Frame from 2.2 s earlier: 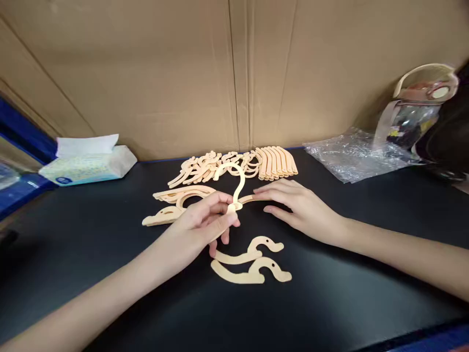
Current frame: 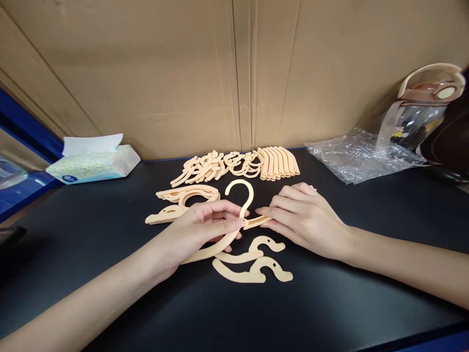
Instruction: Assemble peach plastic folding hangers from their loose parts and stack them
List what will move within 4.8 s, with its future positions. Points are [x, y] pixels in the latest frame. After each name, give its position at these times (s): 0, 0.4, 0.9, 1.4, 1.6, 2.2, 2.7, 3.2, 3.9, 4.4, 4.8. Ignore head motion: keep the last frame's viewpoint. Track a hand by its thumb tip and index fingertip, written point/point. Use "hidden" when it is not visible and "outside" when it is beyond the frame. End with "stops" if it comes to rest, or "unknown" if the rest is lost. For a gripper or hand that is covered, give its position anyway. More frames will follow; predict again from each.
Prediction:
peach hanger arm with hook: [237, 223] [239, 222] [240, 219] [241, 219] [241, 220] [242, 221] [240, 228] [240, 225] [248, 228] [266, 225] [270, 223]
peach curved hanger arm: [262, 220] [262, 223] [260, 225] [261, 230] [262, 230] [263, 231] [271, 225] [267, 203] [268, 192] [268, 176] [260, 189]
left hand: [249, 220]/[248, 222] [250, 223]/[244, 227] [250, 223]/[243, 227] [250, 227]/[245, 231] [249, 227]/[246, 231] [248, 228]/[247, 234] [245, 236]/[249, 230] [244, 232]/[245, 229] [245, 237]/[250, 226] [242, 228]/[244, 223] [238, 225]/[249, 217]
right hand: [265, 221]/[260, 214] [265, 225]/[257, 214] [265, 228]/[262, 219] [262, 234]/[265, 225] [263, 234]/[266, 226] [262, 236]/[268, 229] [261, 237]/[275, 219] [268, 230]/[266, 216] [267, 221]/[263, 208] [280, 196]/[275, 198] [286, 194]/[272, 202]

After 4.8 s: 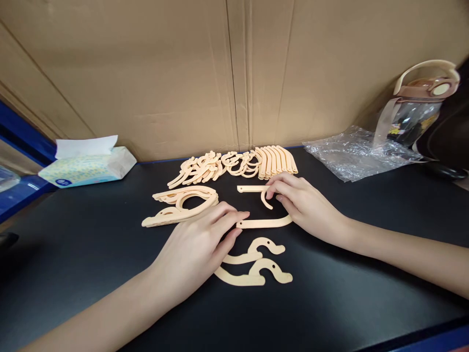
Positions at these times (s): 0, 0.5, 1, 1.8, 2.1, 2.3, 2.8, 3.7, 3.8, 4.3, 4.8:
peach hanger arm with hook: [268, 223] [274, 226] [273, 225] [266, 208] [279, 195] [281, 198] [280, 199] [274, 202] stops
peach curved hanger arm: [258, 189] [260, 199] [257, 202] [272, 182] [284, 173] [285, 174] [284, 174] [276, 177] stops
peach swan-shaped hanger extension: [251, 255] [251, 255] [253, 254] [250, 235] [237, 235] [229, 239] [232, 218] [242, 236] [242, 236] [241, 238] [239, 240]
left hand: [236, 226]/[247, 218] [241, 232]/[251, 231] [255, 264]/[260, 255] [227, 231]/[248, 228] [235, 225]/[228, 225] [245, 247]/[230, 227] [233, 222]/[221, 233] [247, 242]/[230, 252] [247, 243]/[229, 253] [247, 244]/[227, 254] [249, 244]/[235, 245]
right hand: [284, 194]/[270, 202] [287, 199]/[275, 206] [265, 223]/[265, 224] [268, 213]/[268, 213] [267, 214]/[270, 216] [266, 217]/[267, 218] [267, 223]/[269, 225] [264, 232]/[271, 235] [265, 231]/[272, 235] [264, 235]/[274, 237] [265, 239]/[271, 236]

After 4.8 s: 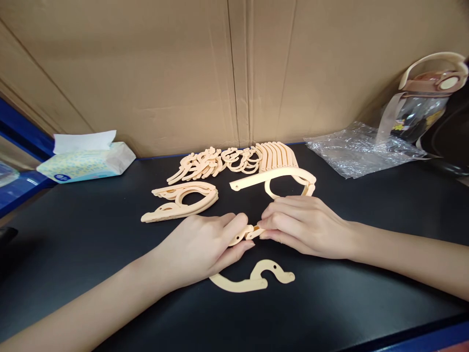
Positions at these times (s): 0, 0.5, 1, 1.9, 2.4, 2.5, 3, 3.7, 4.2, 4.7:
peach hanger arm with hook: [274, 199] [274, 201] [272, 205] [278, 200] [279, 201] [279, 201] [274, 204] [271, 206] [271, 203] [263, 226]
peach curved hanger arm: [275, 174] [274, 175] [275, 186] [280, 175] [280, 176] [281, 177] [276, 183] [273, 185] [273, 181] [258, 197]
peach swan-shaped hanger extension: [239, 236] [240, 237] [240, 236] [238, 236] [238, 239] [239, 239] [242, 238] [242, 245] hidden hidden
left hand: [249, 239]/[235, 240] [249, 239]/[225, 238] [249, 241]/[224, 239] [253, 240]/[226, 240] [250, 242]/[223, 242] [249, 242]/[223, 242] [247, 238]/[223, 243] [248, 243]/[221, 251] [252, 245]/[237, 243] [247, 238]/[233, 243]
right hand: [264, 234]/[271, 232] [263, 236]/[268, 233] [265, 237]/[271, 235] [266, 233]/[271, 235] [267, 234]/[276, 238] [267, 234]/[275, 238] [266, 238]/[273, 238] [266, 241]/[276, 243] [265, 240]/[274, 239] [270, 219]/[273, 215]

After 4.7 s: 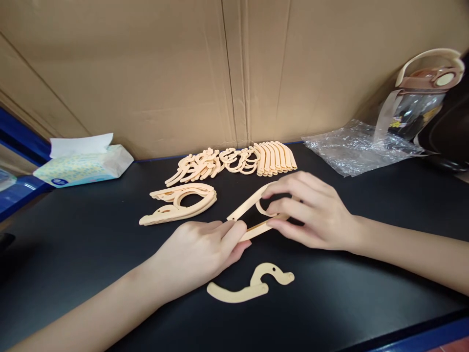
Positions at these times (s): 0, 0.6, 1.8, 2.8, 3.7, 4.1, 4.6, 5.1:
peach hanger arm with hook: [261, 227] [271, 231] [265, 218] [263, 215] [262, 219] [260, 221] [239, 236] [220, 251]
peach curved hanger arm: [255, 198] [261, 173] [267, 160] [272, 157] [255, 189] [253, 192] [258, 215] [247, 232]
peach swan-shaped hanger extension: hidden [172, 233] [239, 195] [254, 213] [246, 208] [244, 205] [238, 212] [232, 209]
peach swan-shaped hanger extension: [254, 288] [254, 288] [254, 288] [254, 288] [254, 288] [254, 288] [254, 288] [253, 301]
left hand: [245, 240]/[231, 245] [241, 251]/[239, 247] [224, 220]/[239, 217] [237, 226]/[235, 235] [232, 219]/[232, 216] [235, 221]/[237, 211] [241, 226]/[241, 210] [229, 217]/[231, 217]
right hand: [268, 221]/[271, 216] [266, 200]/[261, 189] [279, 183]/[265, 174] [278, 185]/[261, 176] [269, 200]/[260, 203] [266, 209]/[259, 209] [262, 242]/[251, 223] [275, 297]/[269, 278]

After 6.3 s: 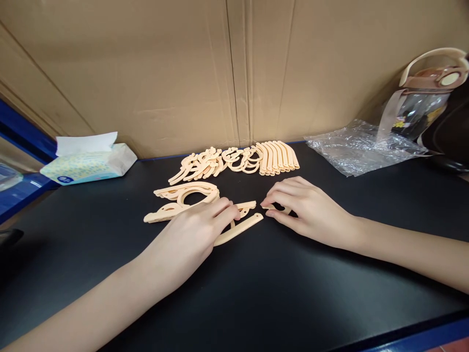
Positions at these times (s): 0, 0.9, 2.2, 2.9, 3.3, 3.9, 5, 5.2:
peach hanger arm with hook: [236, 209] [234, 213] [244, 202] [245, 202] [239, 192] [240, 195] [242, 198] [244, 201]
peach curved hanger arm: [239, 229] [238, 244] [250, 231] [247, 229] [248, 220] [249, 223] [247, 226] [246, 227]
peach swan-shaped hanger extension: [277, 208] [267, 204] [280, 196] [271, 200] [270, 203] [275, 207] [275, 211] [275, 212]
left hand: [216, 221]/[237, 224] [225, 219]/[238, 219] [245, 231]/[236, 240] [246, 231]/[235, 242] [247, 230]/[252, 227] [248, 232]/[251, 233] [248, 231]/[253, 229] [247, 233]/[256, 224]
right hand: [269, 211]/[267, 211] [268, 242]/[264, 237] [275, 199]/[281, 206] [271, 204]/[274, 213] [271, 206]/[269, 212] [271, 212]/[270, 215] [266, 217]/[284, 223] [265, 218]/[284, 224]

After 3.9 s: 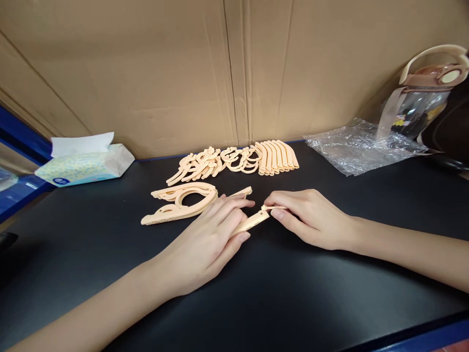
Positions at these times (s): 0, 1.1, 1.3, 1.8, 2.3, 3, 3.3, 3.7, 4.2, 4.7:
peach hanger arm with hook: [238, 196] [241, 199] [243, 202] [248, 206] [248, 203] [249, 205] stops
peach swan-shaped hanger extension: hidden [240, 206] [242, 208] [247, 211] [248, 210] [249, 212] stops
peach swan-shaped hanger extension: [274, 207] [275, 212] [275, 213] [276, 220] [278, 214] [277, 216] [277, 214] [277, 213] [278, 217] [278, 217]
left hand: [247, 234]/[250, 234] [247, 233]/[252, 231] [246, 235]/[256, 225] [248, 239]/[257, 231] [248, 235]/[257, 226] [249, 237]/[252, 233] [247, 235]/[256, 229] [247, 235]/[255, 231] [246, 237]/[257, 225] [248, 236]/[260, 223]
right hand: [270, 213]/[269, 216] [265, 218]/[284, 223] [265, 219]/[283, 225] [267, 226]/[278, 230] [265, 224]/[287, 225] [266, 225]/[275, 229] [265, 224]/[282, 228] [265, 221]/[280, 226] [267, 224]/[284, 225] [269, 224]/[284, 226]

